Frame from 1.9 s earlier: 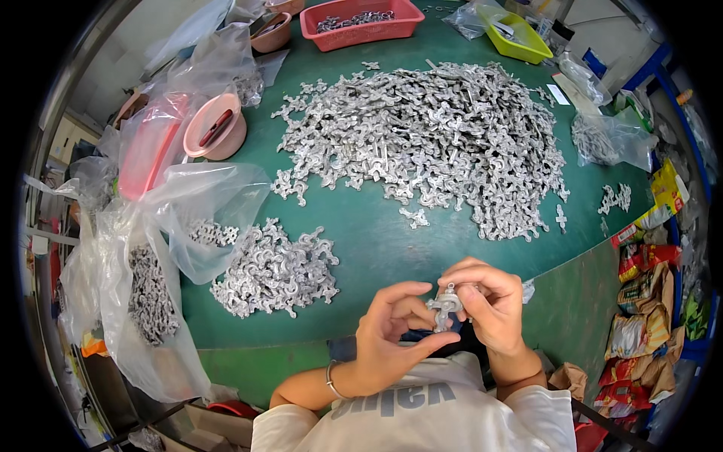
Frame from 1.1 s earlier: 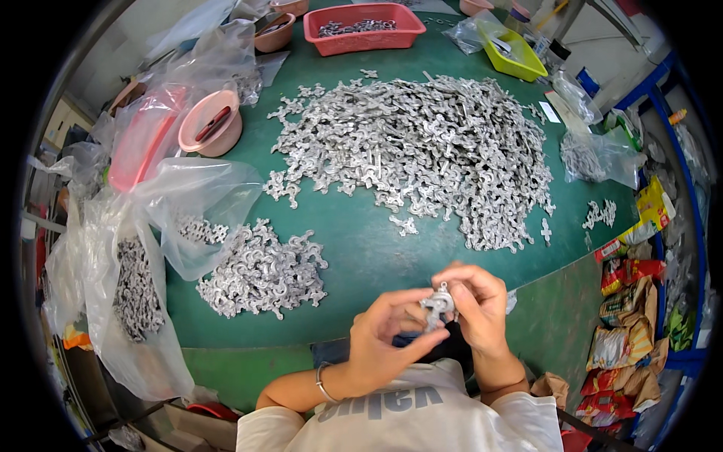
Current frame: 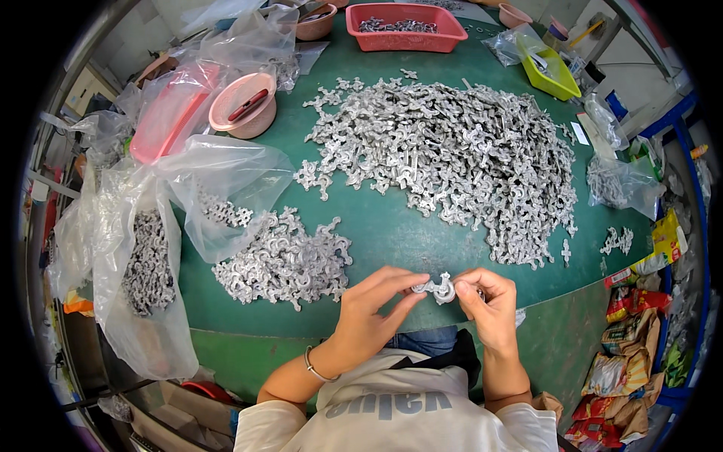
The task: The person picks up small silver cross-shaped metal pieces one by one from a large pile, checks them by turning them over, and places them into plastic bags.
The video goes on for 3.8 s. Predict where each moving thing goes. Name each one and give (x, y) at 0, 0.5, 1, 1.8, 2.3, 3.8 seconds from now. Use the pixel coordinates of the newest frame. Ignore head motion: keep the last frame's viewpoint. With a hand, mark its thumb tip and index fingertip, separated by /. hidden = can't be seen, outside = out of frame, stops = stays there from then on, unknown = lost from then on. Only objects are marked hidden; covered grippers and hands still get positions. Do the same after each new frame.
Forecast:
silver cross-shaped metal piece: (437, 289) (442, 301) (450, 314) (455, 321) (450, 310) (454, 320)
small bunch of silver metal pieces: (480, 294) (486, 301) (490, 307) hidden hidden hidden
left hand: (420, 298)/(425, 277) (423, 313)/(425, 295) (433, 335)/(433, 314) (443, 347)/(437, 326) (427, 328)/(436, 327) (443, 349)/(443, 337)
right hand: (456, 286)/(452, 290) (461, 294)/(458, 293) (467, 296)/(462, 298) (470, 297)/(460, 300) (464, 286)/(463, 307) (463, 296)/(465, 307)

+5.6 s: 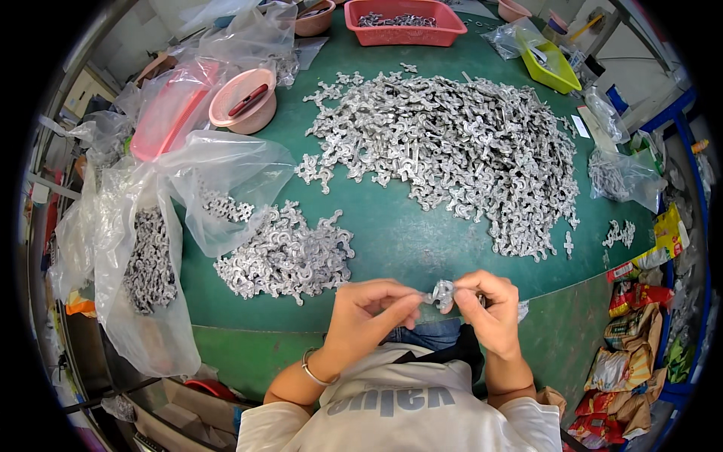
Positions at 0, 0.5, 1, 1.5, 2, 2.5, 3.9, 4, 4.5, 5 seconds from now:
silver cross-shaped metal piece: (441, 295) (445, 295) (443, 297) (439, 297) (441, 298) (441, 299) (447, 311) (449, 312) hidden hidden
small bunch of silver metal pieces: (481, 298) hidden hidden hidden (483, 296) (480, 294) (468, 321) (470, 322) (479, 280) (478, 285)
left hand: (415, 303)/(421, 295) (422, 308)/(429, 305) (419, 310)/(427, 306) (409, 303)/(426, 302) (418, 316)/(424, 298) (423, 327)/(424, 303) (431, 341)/(428, 317) (434, 345)/(430, 323) (432, 318)/(440, 300) (421, 313)/(430, 301)
right hand: (453, 294)/(449, 289) (462, 283)/(452, 292) (462, 282)/(448, 289) (456, 286)/(452, 282) (457, 292)/(456, 283) (458, 292)/(453, 276) (465, 295)/(449, 284) (471, 295)/(452, 287) (480, 246)/(474, 238) (440, 210)/(452, 202)

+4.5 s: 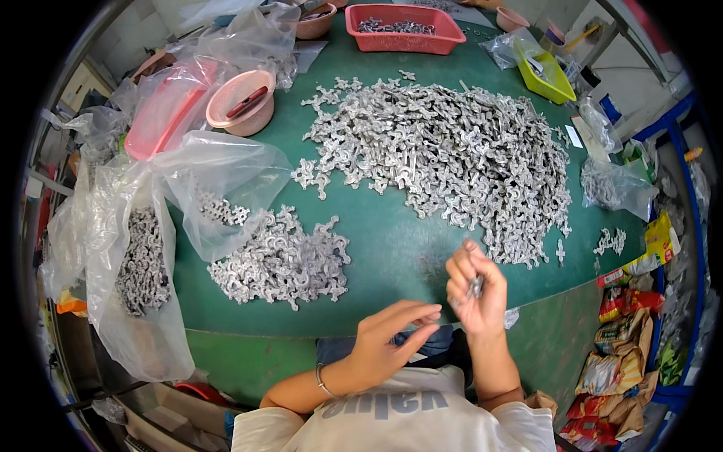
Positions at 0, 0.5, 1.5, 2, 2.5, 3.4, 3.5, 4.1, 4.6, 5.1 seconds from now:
silver cross-shaped metal piece: hidden (438, 213) (427, 289) (435, 297) (436, 298) (595, 241) (601, 245) hidden hidden hidden
small bunch of silver metal pieces: (476, 287) (474, 292) (470, 302) (483, 305) hidden hidden hidden hidden hidden hidden
left hand: (429, 325)/(438, 307) (418, 319)/(427, 308) (412, 297)/(417, 274) (412, 302)/(420, 294) (410, 297)/(422, 298) (415, 294)/(425, 287) (418, 294)/(427, 288) (424, 299)/(432, 293) stops
right hand: (476, 254)/(471, 246) (436, 218)/(448, 210) (441, 300)/(434, 280) (458, 291)/(452, 299) unknown

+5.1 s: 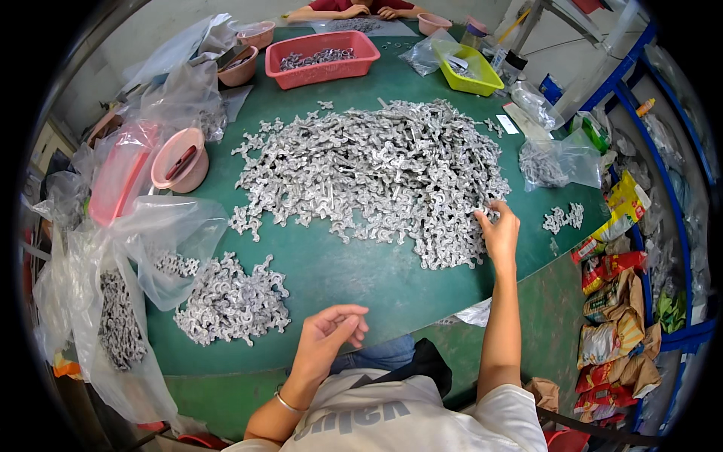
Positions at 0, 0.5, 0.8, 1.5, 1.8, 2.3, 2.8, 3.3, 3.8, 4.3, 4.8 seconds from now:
silver cross-shaped metal piece: (488, 211) (387, 282) (373, 301) (374, 311) (377, 312) (385, 326) (390, 331) (391, 332) (387, 334) stops
small bunch of silver metal pieces: hidden (422, 287) (407, 308) (414, 309) (415, 310) (411, 314) (414, 315) (412, 316) stops
left hand: (356, 319)/(366, 311) (365, 321)/(356, 286) (356, 322)/(355, 300) (358, 332)/(356, 308) (362, 336)/(359, 314) (383, 360)/(372, 336) (384, 362)/(378, 337) (386, 366)/(380, 343) (383, 366)/(377, 344) (378, 369)/(371, 344) (379, 372)/(371, 347)
right hand: (479, 212)/(491, 205) (391, 287)/(395, 265) (380, 312)/(380, 284) (392, 305)/(379, 294) (393, 306)/(381, 296) (398, 310)/(378, 303) (404, 312)/(383, 308) (406, 315)/(383, 309) (404, 318)/(381, 311) (404, 322)/(381, 317) (403, 322)/(380, 318)

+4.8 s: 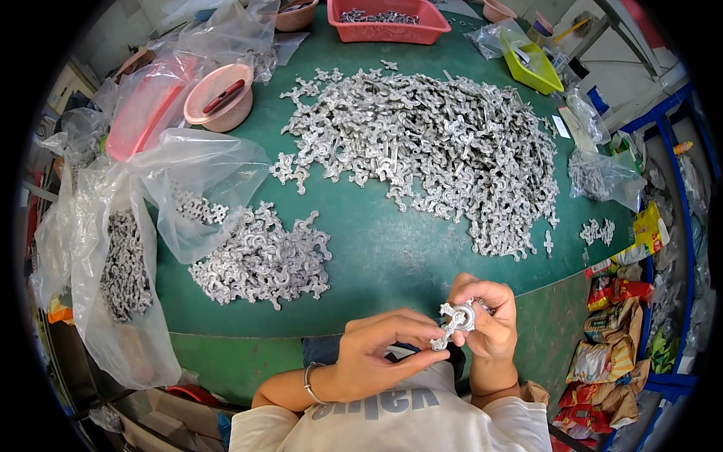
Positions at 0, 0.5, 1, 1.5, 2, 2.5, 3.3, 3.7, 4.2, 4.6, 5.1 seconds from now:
silver cross-shaped metal piece: (454, 322) (453, 321) (444, 303) (447, 305) (449, 311) (446, 313) (441, 316) (450, 315) (444, 312) (534, 236) hidden
small bunch of silver metal pieces: (482, 306) (481, 306) (487, 302) (488, 303) (486, 305) (485, 315) (479, 330) (481, 325) (520, 283) (536, 263) (528, 266)
left hand: (437, 358)/(439, 331) (434, 350)/(436, 326) (410, 303)/(422, 309) (411, 306)/(424, 314) (433, 330)/(435, 316) (432, 333)/(445, 320) (423, 330)/(429, 321) (427, 326)/(429, 312) (437, 329)/(437, 307) (432, 311)/(433, 287) (442, 303)/(449, 285)
right hand: (477, 309)/(453, 300) (474, 307)/(451, 299) (465, 294)/(451, 293) (467, 293)/(452, 293) (463, 298)/(449, 294) (457, 304)/(450, 297) (451, 318)/(453, 305) (454, 320)/(461, 305) (466, 301)/(455, 295) (548, 241)/(544, 242) (603, 223)/(604, 224)

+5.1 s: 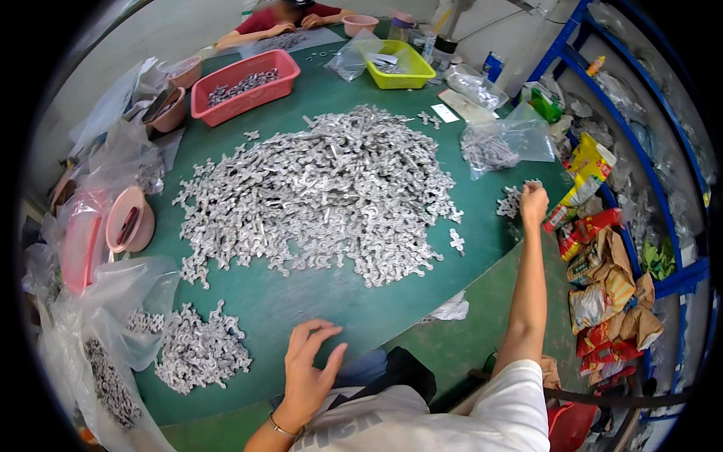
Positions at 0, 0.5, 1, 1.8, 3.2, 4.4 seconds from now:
silver metal piece with prongs: hidden (431, 214) (365, 298) (142, 325) hidden hidden
silver cross-shaped metal piece: hidden hidden hidden hidden (306, 322) (310, 338)
small bunch of silver metal pieces: (427, 279) (413, 288) (398, 298) (379, 315) (354, 321) (353, 336)
left hand: (340, 349)/(336, 333) (349, 344)/(346, 328) (345, 327)/(339, 302) (135, 326)/(131, 318) (296, 336)/(287, 308) (293, 351)/(285, 332)
right hand: (522, 186)/(524, 186) (436, 224)/(439, 216) (381, 297)/(375, 297) (378, 291)/(362, 272) (331, 323)/(326, 324) (338, 328)/(329, 328)

